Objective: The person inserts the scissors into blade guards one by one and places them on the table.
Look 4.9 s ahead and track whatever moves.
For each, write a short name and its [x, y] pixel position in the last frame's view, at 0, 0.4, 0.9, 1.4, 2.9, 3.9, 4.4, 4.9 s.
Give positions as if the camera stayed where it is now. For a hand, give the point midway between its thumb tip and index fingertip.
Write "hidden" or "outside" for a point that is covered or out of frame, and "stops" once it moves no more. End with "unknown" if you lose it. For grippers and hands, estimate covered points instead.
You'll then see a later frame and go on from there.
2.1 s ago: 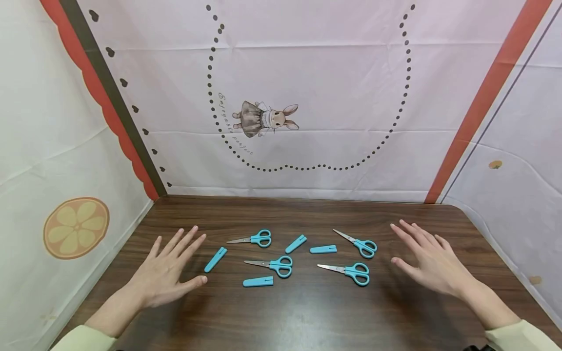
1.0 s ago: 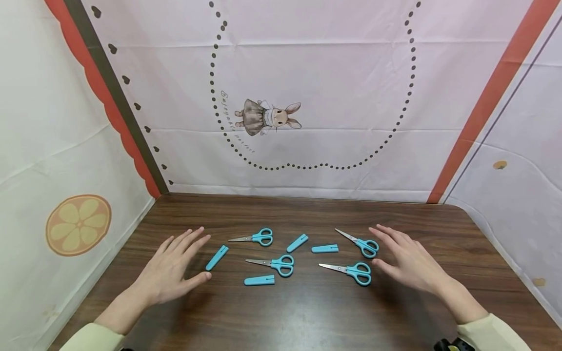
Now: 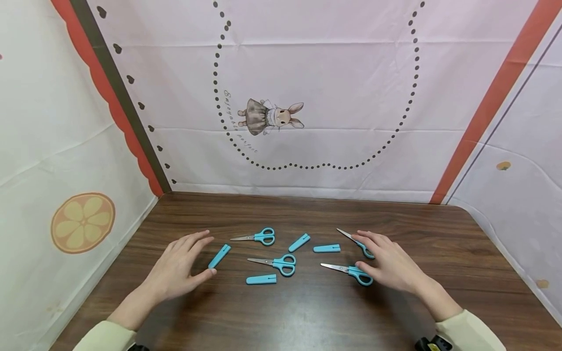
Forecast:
left hand: [209, 255] [217, 256] [227, 258] [238, 263] [252, 279] [253, 283] stops
right hand: [351, 250] [341, 247] [331, 249] [318, 254] [286, 268] [279, 267] stops

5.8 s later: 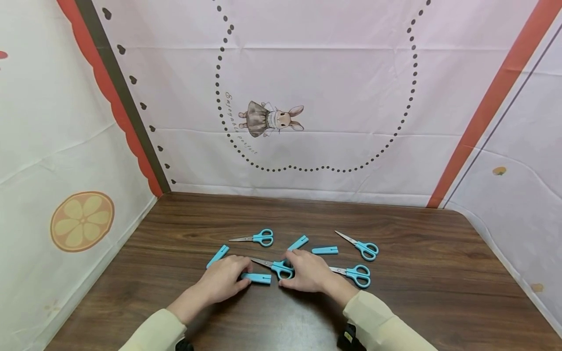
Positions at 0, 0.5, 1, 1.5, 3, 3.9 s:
blue-handled scissors: [277, 266] [278, 266] [284, 265] [291, 266] [292, 271] [284, 268]
blue plastic blade guard: [256, 278] [251, 275] [245, 272] [242, 268] [251, 267] [254, 265]
left hand: [246, 280] [243, 276] [236, 274] [232, 270] [240, 269] [244, 268]
right hand: [276, 271] [278, 270] [283, 270] [291, 271] [292, 275] [285, 273]

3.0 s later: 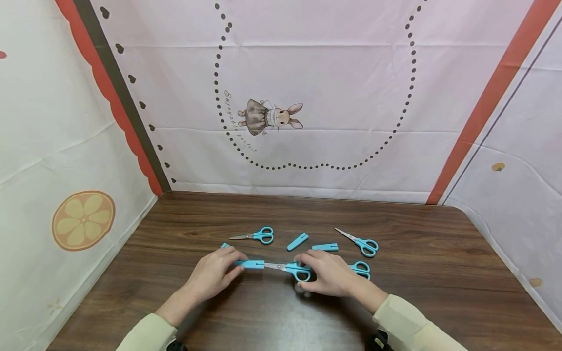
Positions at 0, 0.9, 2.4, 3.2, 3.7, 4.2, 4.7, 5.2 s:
blue plastic blade guard: [251, 264] [255, 262] [257, 259] [258, 259] [259, 260] stops
left hand: [241, 267] [245, 266] [247, 261] [247, 262] [248, 262] stops

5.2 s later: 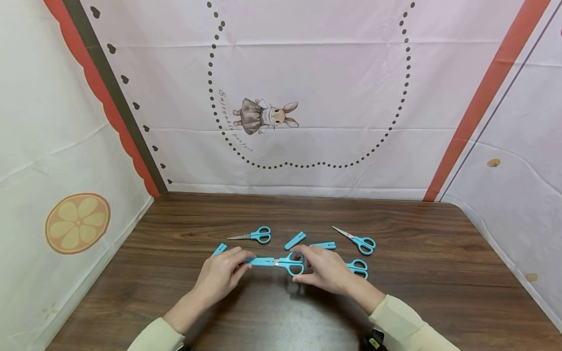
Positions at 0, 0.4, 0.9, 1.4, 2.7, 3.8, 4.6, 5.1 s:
blue-handled scissors: [284, 262] [284, 263] [282, 265] [281, 265] [280, 269] [276, 268] stops
left hand: [249, 264] [250, 264] [253, 264] [253, 265] [250, 271] [246, 272] stops

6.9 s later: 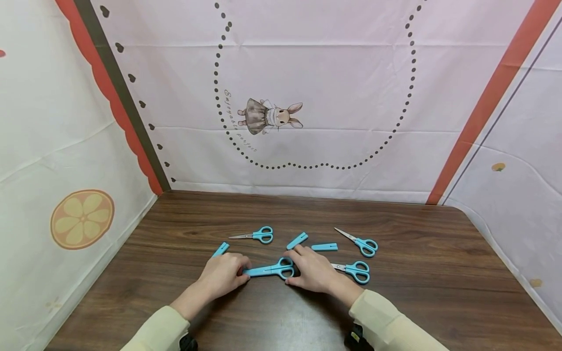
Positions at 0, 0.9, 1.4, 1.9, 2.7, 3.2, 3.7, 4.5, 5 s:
left hand: [246, 275] [246, 275] [246, 275] [245, 275] [245, 273] [239, 268] [231, 262] [222, 256] [215, 253]
right hand: [280, 269] [280, 269] [280, 270] [280, 268] [282, 263] [282, 260] [280, 255] [277, 246] [275, 239]

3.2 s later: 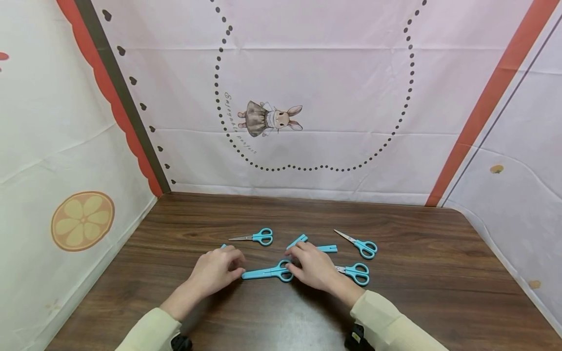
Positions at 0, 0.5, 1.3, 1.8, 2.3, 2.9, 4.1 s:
left hand: [239, 269] [231, 263] [222, 258] [215, 255] stops
right hand: [282, 261] [280, 257] [277, 247] [275, 241] [271, 236] [271, 233] [268, 232]

